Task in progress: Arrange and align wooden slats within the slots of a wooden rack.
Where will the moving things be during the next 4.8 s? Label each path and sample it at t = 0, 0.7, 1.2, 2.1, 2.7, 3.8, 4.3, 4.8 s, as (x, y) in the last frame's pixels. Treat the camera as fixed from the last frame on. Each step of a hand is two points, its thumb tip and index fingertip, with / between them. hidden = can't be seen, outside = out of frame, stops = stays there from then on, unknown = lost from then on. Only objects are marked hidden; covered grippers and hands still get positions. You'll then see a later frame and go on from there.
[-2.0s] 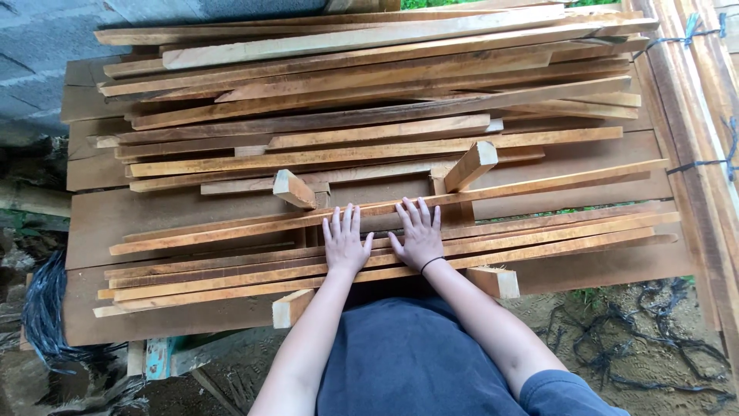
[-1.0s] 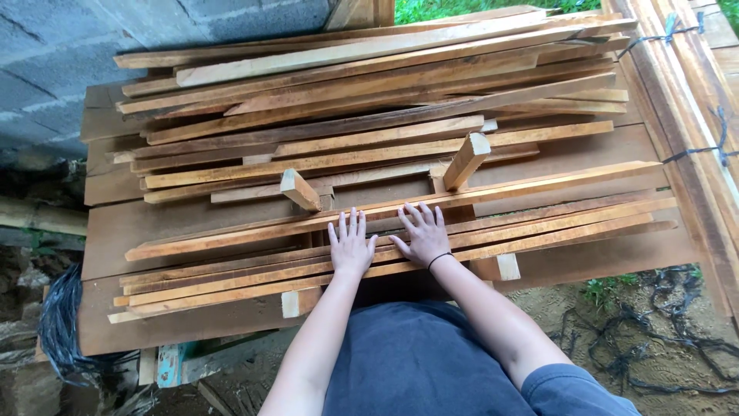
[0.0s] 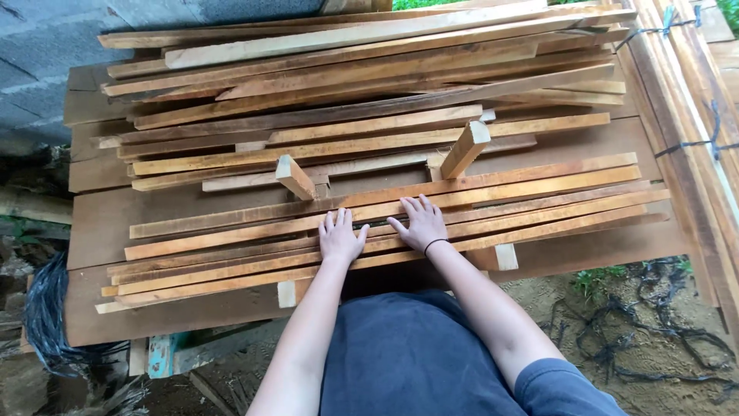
orange wooden slat with a slanted end: (381, 210) (385, 215) (387, 232) (389, 232) (389, 232) (383, 236) (385, 239) (386, 243)
reddish-brown wooden slat: (381, 195) (381, 195) (381, 195) (384, 194) (385, 218) (383, 223) (385, 224) (386, 230)
left hand: (367, 226)/(347, 212) (360, 226)/(350, 216) (364, 228)/(361, 236) (375, 220)/(348, 189) (362, 216)/(351, 220) (360, 224)/(356, 225) (361, 230)/(355, 227) (361, 264)/(362, 279)
right hand: (390, 220)/(402, 201) (387, 223)/(400, 203) (396, 225)/(401, 224) (390, 205)/(409, 181) (396, 204)/(410, 205) (393, 224)/(402, 214) (397, 229)/(404, 217) (404, 273)/(394, 222)

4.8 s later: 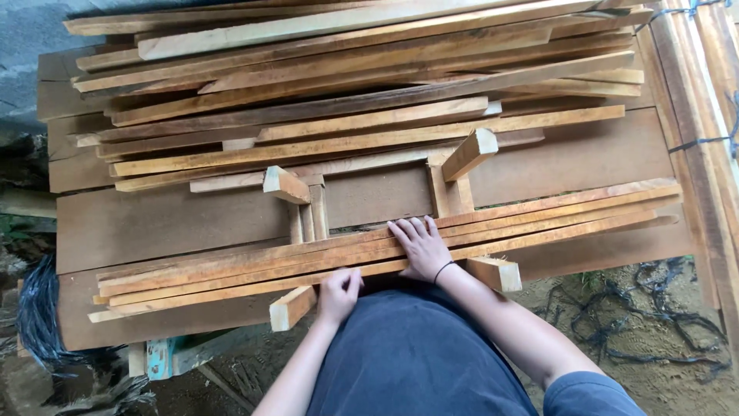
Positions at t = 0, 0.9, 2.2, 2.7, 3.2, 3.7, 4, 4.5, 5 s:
orange wooden slat with a slanted end: (383, 246) (385, 210) (375, 195) (384, 188) stops
reddish-brown wooden slat: (383, 235) (381, 199) hidden hidden hidden hidden hidden hidden hidden
long pale wooden slat: (381, 268) (390, 232) (380, 214) (385, 209) (389, 208) (387, 218) stops
thin tan wooden slat: hidden hidden hidden hidden (385, 229) (386, 240) (389, 252) stops
left hand: (358, 270)/(360, 286) (359, 227)/(353, 248) (343, 201)/(342, 227) (319, 210)/(337, 226) (334, 211)/(337, 235) (369, 257)/(354, 235) (373, 256)/(357, 256) (369, 263)/(353, 253) (362, 236)/(354, 234)
right hand: (403, 277)/(392, 224) (390, 237)/(386, 194) (397, 219)/(393, 182) (391, 234)/(397, 213) (414, 212)/(431, 225) (411, 246)/(416, 231) (408, 250)/(418, 244) (406, 258)/(413, 238) (399, 230)/(406, 229)

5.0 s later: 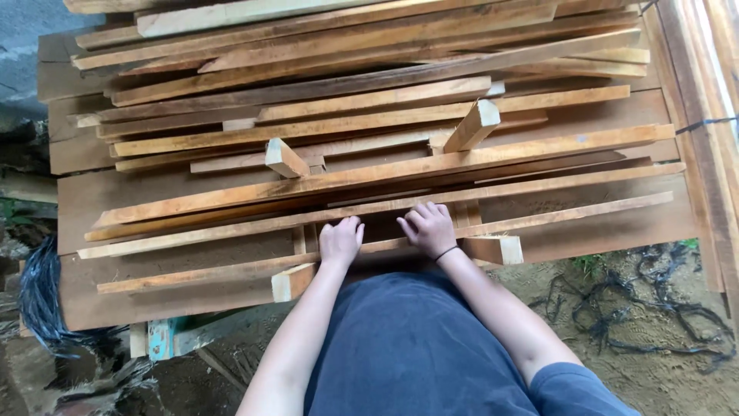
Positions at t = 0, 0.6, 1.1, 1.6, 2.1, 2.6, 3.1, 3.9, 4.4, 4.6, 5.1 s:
long pale wooden slat: (387, 206) (385, 224) (385, 230) (384, 236) stops
yellowish wooden slat with a dark edge: hidden (378, 208) (378, 208) (378, 208) (376, 211) (375, 211) (379, 230) stops
golden-brown wooden slat: (372, 191) (372, 191) (372, 191) (372, 191) (372, 191) (372, 191) (372, 191) (364, 196) (370, 210) stops
left hand: (363, 227)/(356, 225) (363, 234)/(351, 224) (362, 224)/(351, 235) (363, 244)/(351, 234) (350, 226)/(345, 210) (346, 236)/(343, 210) (360, 233)/(349, 226) (356, 226)/(353, 207) (355, 231)/(347, 212) (361, 227)/(344, 209) (364, 229)/(349, 216)
right hand: (400, 220)/(407, 219) (409, 229)/(412, 212) (401, 217)/(414, 220) (405, 238)/(411, 225) (402, 221)/(404, 205) (394, 224)/(406, 203) (399, 224)/(407, 219) (398, 222)/(405, 197) (396, 231)/(408, 199) (397, 225)/(411, 200) (398, 224)/(406, 202)

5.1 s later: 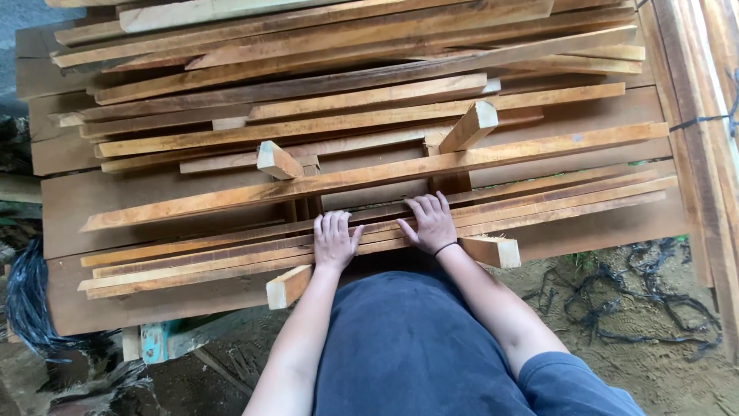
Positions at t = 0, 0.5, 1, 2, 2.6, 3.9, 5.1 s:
left hand: (364, 227)/(348, 214) (359, 220)/(345, 229) (364, 224)/(350, 215) (362, 263)/(362, 246) (363, 237)/(358, 232) (361, 215)/(349, 215) (357, 224)/(349, 234)
right hand: (397, 222)/(406, 200) (393, 216)/(409, 212) (395, 215)/(409, 203) (418, 254)/(416, 235) (407, 236)/(413, 227) (396, 209)/(407, 205) (392, 233)/(407, 222)

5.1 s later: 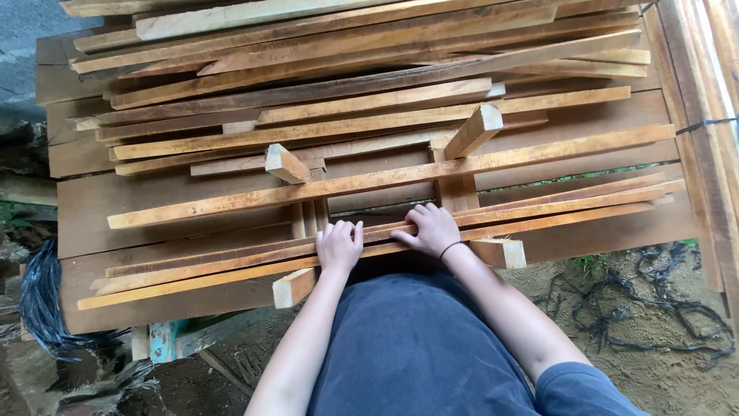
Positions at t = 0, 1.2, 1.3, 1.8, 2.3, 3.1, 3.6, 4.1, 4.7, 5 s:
orange wooden slat with a slanted end: (391, 177) (391, 177) (391, 177) (391, 177) (391, 177) (391, 177) (391, 177) (391, 177) (392, 182) (386, 193)
golden-brown wooden slat: (381, 229) (381, 234) (381, 234) (380, 233) (382, 231) (381, 227) (378, 208) stops
left hand: (360, 224)/(352, 235) (364, 232)/(360, 230) (367, 241)/(360, 230) (368, 241)/(359, 231) (373, 235)/(364, 235) (381, 232)/(362, 223) (370, 217)/(356, 203) (360, 205)/(352, 212) (371, 217)/(353, 194) (370, 213)/(352, 192)
right hand: (395, 234)/(410, 222) (391, 237)/(398, 222) (392, 240)/(397, 223) (394, 235)/(399, 221) (393, 234)/(400, 227) (392, 228)/(395, 210) (395, 214)/(396, 198) (395, 204)/(403, 199) (386, 197)/(396, 172) (400, 206)/(407, 184)

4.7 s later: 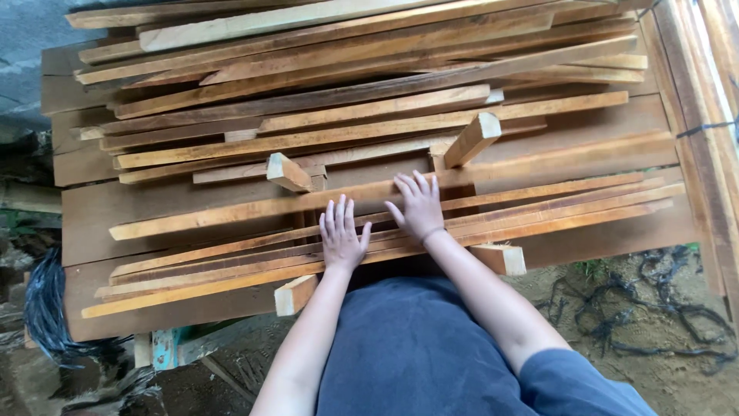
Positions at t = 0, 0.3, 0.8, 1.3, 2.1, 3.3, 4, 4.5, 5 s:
reddish-orange wooden slat: hidden (385, 184) (385, 186) (384, 204) (387, 228) (386, 242) (387, 248) stops
left hand: (369, 223)/(351, 201) (369, 219)/(351, 198) (367, 223)/(351, 204) (370, 222)/(348, 203) (379, 235)/(363, 227) (370, 265)/(364, 242) (367, 219)/(353, 219) (361, 226)/(355, 219) (365, 221)/(361, 210)
right hand: (385, 204)/(394, 179) (399, 212)/(406, 191) (376, 198)/(390, 168) (390, 215)/(402, 188) (400, 230)/(412, 218) (408, 258)/(404, 231) (390, 226)/(400, 209) (395, 225)/(404, 208) (405, 214)/(405, 200)

